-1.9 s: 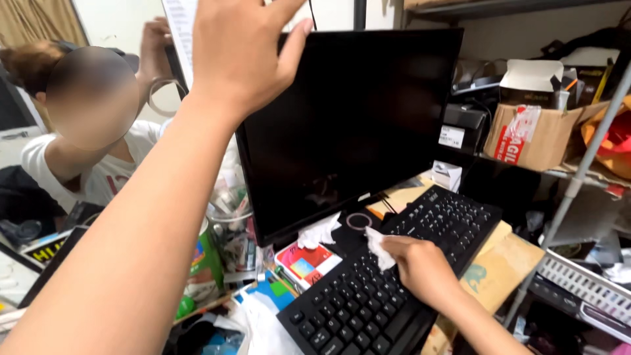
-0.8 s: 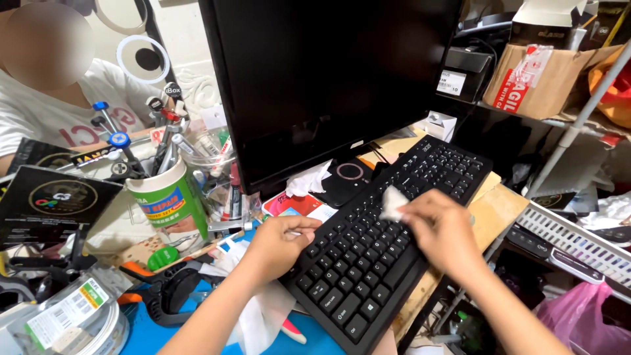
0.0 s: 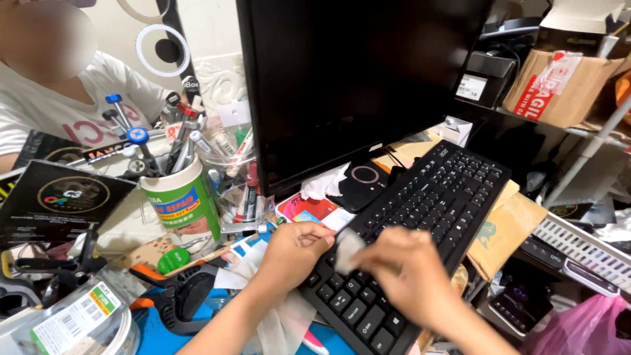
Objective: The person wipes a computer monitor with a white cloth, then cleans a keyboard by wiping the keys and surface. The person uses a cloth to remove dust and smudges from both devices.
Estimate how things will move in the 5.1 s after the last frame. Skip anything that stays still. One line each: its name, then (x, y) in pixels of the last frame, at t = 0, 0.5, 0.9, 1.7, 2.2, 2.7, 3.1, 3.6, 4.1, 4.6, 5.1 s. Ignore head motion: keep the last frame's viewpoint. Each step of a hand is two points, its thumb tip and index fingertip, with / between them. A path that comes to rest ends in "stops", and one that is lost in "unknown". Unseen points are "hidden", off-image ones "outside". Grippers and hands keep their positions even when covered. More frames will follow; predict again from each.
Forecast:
white wiping cloth: (348, 250) (340, 239) (322, 266) (345, 301) (382, 312) (397, 272) (389, 286) (409, 271) (403, 270) (423, 218) (402, 232)
left hand: (332, 240)/(337, 240) (330, 243)/(337, 242) (333, 244)/(340, 242) (334, 244)/(341, 244) (334, 245)/(340, 245) (334, 245)/(340, 245) (334, 246)/(341, 246) (381, 242)/(377, 230) (398, 267)/(389, 248) (347, 244)/(344, 231) (338, 245)/(338, 234)
right hand: (368, 267)/(357, 264) (353, 251)/(347, 243) (344, 272)/(332, 269) (372, 315)/(367, 310) (415, 321)/(399, 320) (417, 282)/(411, 280) (418, 301)/(405, 295) (426, 257)/(413, 250) (406, 274)/(395, 244) (436, 239)/(424, 217) (446, 270)/(398, 234)

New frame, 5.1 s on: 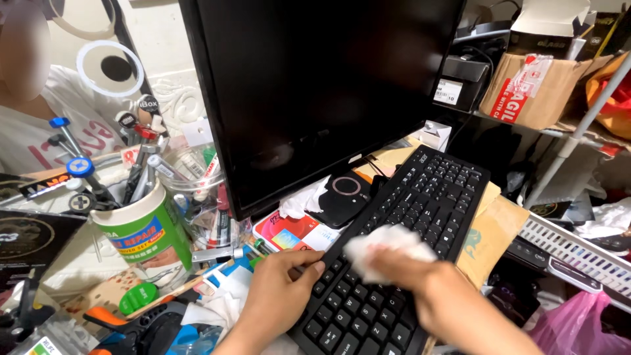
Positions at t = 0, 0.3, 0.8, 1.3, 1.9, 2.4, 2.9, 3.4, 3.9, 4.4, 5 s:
white wiping cloth: (385, 248) (392, 227) (367, 242) (354, 253) (353, 233) (375, 219) (379, 234) (398, 216) (418, 197) (386, 251) (426, 207)
left hand: (319, 265)/(319, 253) (320, 266)/(322, 259) (322, 266)/(322, 260) (322, 267)/(324, 263) (323, 267)/(325, 261) (323, 268)/(325, 261) (324, 266)/(324, 261) (359, 225)/(352, 223) stops
right hand: (432, 287)/(380, 251) (427, 267)/(382, 231) (403, 276)/(354, 255) (394, 275)/(344, 251) (382, 250)/(355, 230) (409, 250)/(370, 232) (420, 255)/(387, 237) (429, 240)/(395, 220) (442, 219)/(415, 201) (406, 273)/(387, 257) (442, 231)/(424, 215)

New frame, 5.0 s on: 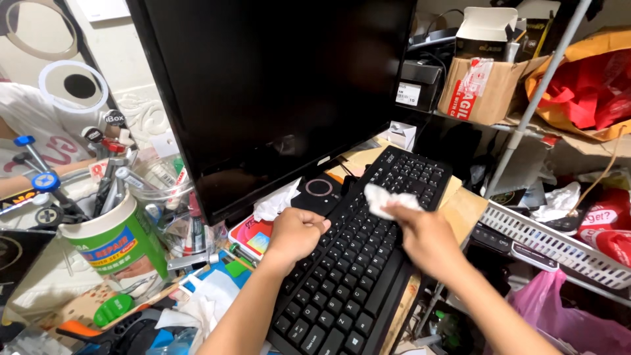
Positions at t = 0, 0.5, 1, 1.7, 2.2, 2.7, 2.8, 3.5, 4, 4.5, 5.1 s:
white wiping cloth: (387, 201) (419, 180) (389, 236) (389, 198) (393, 166) (378, 158) (369, 163) (401, 153) (406, 166) (402, 172) (415, 166)
left hand: (327, 224)/(323, 225) (329, 223)/(325, 220) (328, 223)/(324, 222) (323, 220)/(330, 201) stops
right hand: (402, 222)/(386, 209) (439, 193)/(425, 179) (421, 242)/(401, 230) (418, 201)/(400, 193) (404, 185)/(390, 174) (399, 165)/(385, 156) (384, 175)/(368, 166) (408, 164)/(397, 155) (423, 174)/(407, 168) (420, 182)/(401, 173) (427, 181)/(415, 171)

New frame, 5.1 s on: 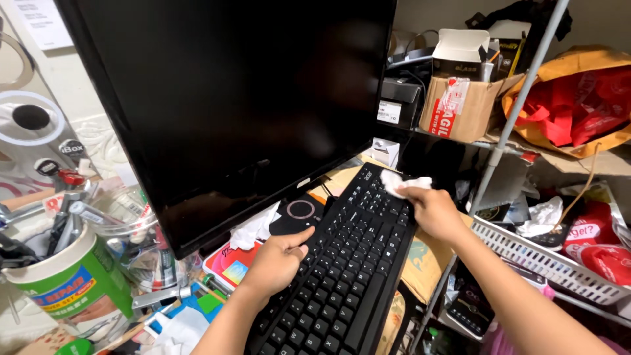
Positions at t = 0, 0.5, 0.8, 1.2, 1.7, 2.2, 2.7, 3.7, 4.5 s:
white wiping cloth: (402, 183) (412, 175) (403, 196) (389, 234) (349, 291) (363, 204) (334, 263) (344, 193) (297, 299)
left hand: (305, 248)/(314, 229) (307, 247)/(314, 227) (307, 247)/(314, 226) (307, 246)/(314, 226) (306, 246)/(312, 227) (311, 248)/(316, 229) (305, 249)/(314, 228) (313, 248)/(314, 231) (284, 224)/(314, 234)
right hand: (415, 199)/(402, 189) (432, 194)/(420, 182) (417, 215)/(402, 201) (403, 261)/(386, 244) (385, 306)/(360, 290) (377, 218)/(360, 205) (359, 293)/(330, 267) (362, 205)/(344, 194) (340, 294)/(309, 285)

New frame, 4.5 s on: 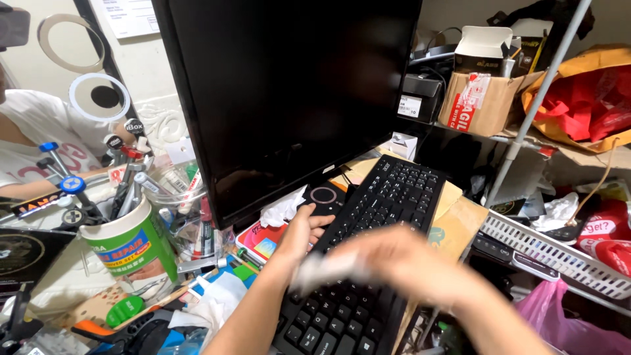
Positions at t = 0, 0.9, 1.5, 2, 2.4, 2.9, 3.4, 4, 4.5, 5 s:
white wiping cloth: (323, 270) (364, 299) (377, 216) (311, 303) (345, 298) (348, 294) (367, 340) (341, 323) (398, 219) (368, 310)
left hand: (308, 207)/(334, 219) (327, 229)/(335, 218) (326, 228)/(336, 218) (327, 234)/(336, 221) (327, 232)/(335, 220) (327, 233)/(334, 222) (326, 233)/(334, 221) (328, 234)/(333, 222) stops
right hand: (363, 267)/(335, 259) (370, 312)/(355, 301) (395, 237)/(374, 223) (301, 346)/(284, 325) (390, 294)/(356, 287) (360, 331)/(337, 311) (414, 352)/(392, 344) (339, 354)/(330, 343) (431, 239)/(413, 225) (367, 338)/(365, 335)

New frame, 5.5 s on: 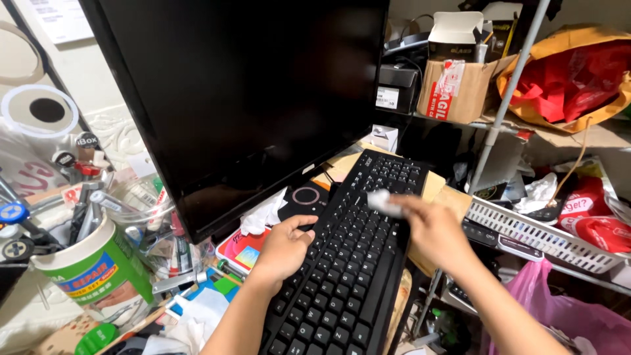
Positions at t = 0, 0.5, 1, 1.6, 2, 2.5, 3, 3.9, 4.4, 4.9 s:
white wiping cloth: (385, 203) (349, 297) (368, 217) (331, 328) (347, 229) (338, 334) (353, 225) (348, 218) (288, 314) hidden
right hand: (407, 213)/(392, 203) (360, 307)/(358, 299) (386, 233)/(369, 222) (375, 331)/(347, 319) (365, 243)/(347, 229) (375, 325)/(346, 317) (363, 244)/(346, 226) (368, 224)/(355, 214) (289, 354)/(262, 334) unknown

